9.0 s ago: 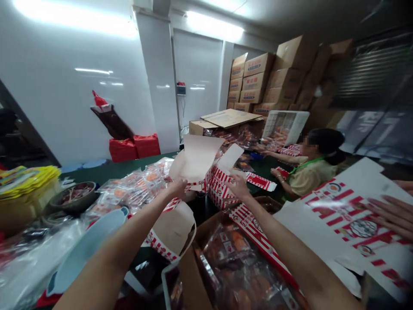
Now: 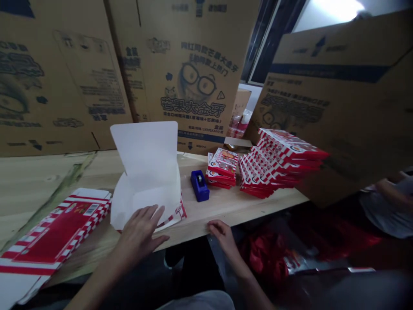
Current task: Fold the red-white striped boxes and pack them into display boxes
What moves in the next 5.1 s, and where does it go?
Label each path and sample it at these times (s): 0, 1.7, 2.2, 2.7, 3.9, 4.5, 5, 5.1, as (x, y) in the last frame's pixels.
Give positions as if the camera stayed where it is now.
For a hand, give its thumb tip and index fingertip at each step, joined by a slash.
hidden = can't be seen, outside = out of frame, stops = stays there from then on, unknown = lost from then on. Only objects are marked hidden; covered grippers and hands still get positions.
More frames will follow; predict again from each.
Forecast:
red-white striped display box with white lid: (148, 194) (152, 172) stops
stack of red-white striped snack boxes: (223, 164) (226, 167) (232, 185) (206, 230) (164, 215) (165, 218) (162, 219) (159, 218)
left hand: (164, 232)/(163, 212) (189, 200)/(186, 199) (196, 209)/(192, 193) (160, 217)/(170, 203) (147, 239)/(132, 211) (145, 243)/(129, 209) (145, 242)/(134, 210) (145, 242)/(134, 210)
right hand: (209, 226)/(208, 226) (231, 177)/(231, 176) (241, 200)/(240, 193) (230, 226)/(223, 226) (183, 232)/(178, 205) (194, 198)/(189, 185) (182, 210)/(181, 183) (175, 238)/(160, 197)

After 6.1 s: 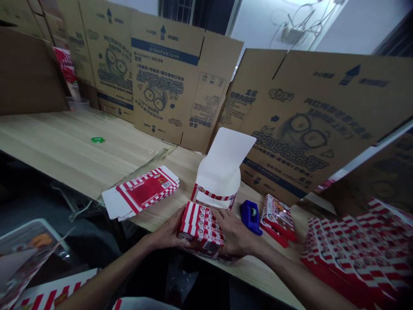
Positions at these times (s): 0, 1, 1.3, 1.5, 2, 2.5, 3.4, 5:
stack of red-white striped snack boxes: (206, 229) (219, 178) (216, 188) (216, 193) (217, 193) (220, 190) stops
stack of red-white striped snack boxes: (395, 224) (395, 224) (395, 224) (395, 224) (395, 224) (395, 224) outside (357, 297)
left hand: (189, 247)/(190, 204) (198, 176)/(199, 174) (201, 189)/(195, 186) (203, 204)/(203, 211) (204, 200)/(212, 207) (203, 214)/(207, 217) (241, 243)/(244, 247) (264, 226)/(268, 232)

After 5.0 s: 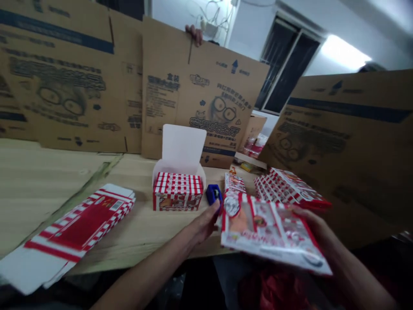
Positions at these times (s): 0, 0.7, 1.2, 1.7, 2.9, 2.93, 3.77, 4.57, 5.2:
stack of red-white striped snack boxes: (271, 231) (182, 231) (184, 225) (180, 223) (174, 226) (173, 226) (188, 150) (185, 161) (184, 162)
left hand: (219, 204)/(226, 206) (161, 256)/(146, 210) (165, 247)/(156, 210) (162, 243)/(154, 209) (154, 257)/(153, 213) (155, 257)/(153, 214) (195, 189)/(186, 177) (192, 189)/(181, 179) (191, 187)/(182, 181)

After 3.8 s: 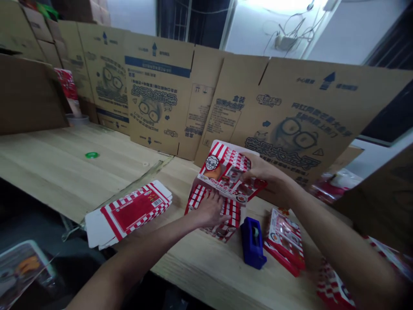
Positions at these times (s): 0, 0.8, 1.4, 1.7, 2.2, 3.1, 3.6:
stack of red-white striped snack boxes: (232, 171) (226, 181) (224, 181) (224, 181) (225, 183) (226, 183) (221, 189)
left hand: (229, 217)/(222, 198) (226, 215)/(217, 198) (226, 213)/(218, 201) (225, 212)/(217, 201) (226, 215)/(218, 206) (227, 216)/(217, 209) (226, 216)/(217, 209)
right hand: (242, 178)/(233, 161) (234, 180)/(226, 171) (233, 181)/(227, 173) (233, 181)/(226, 172) (235, 184)/(226, 174) (233, 184)/(225, 173) (229, 193)/(222, 177)

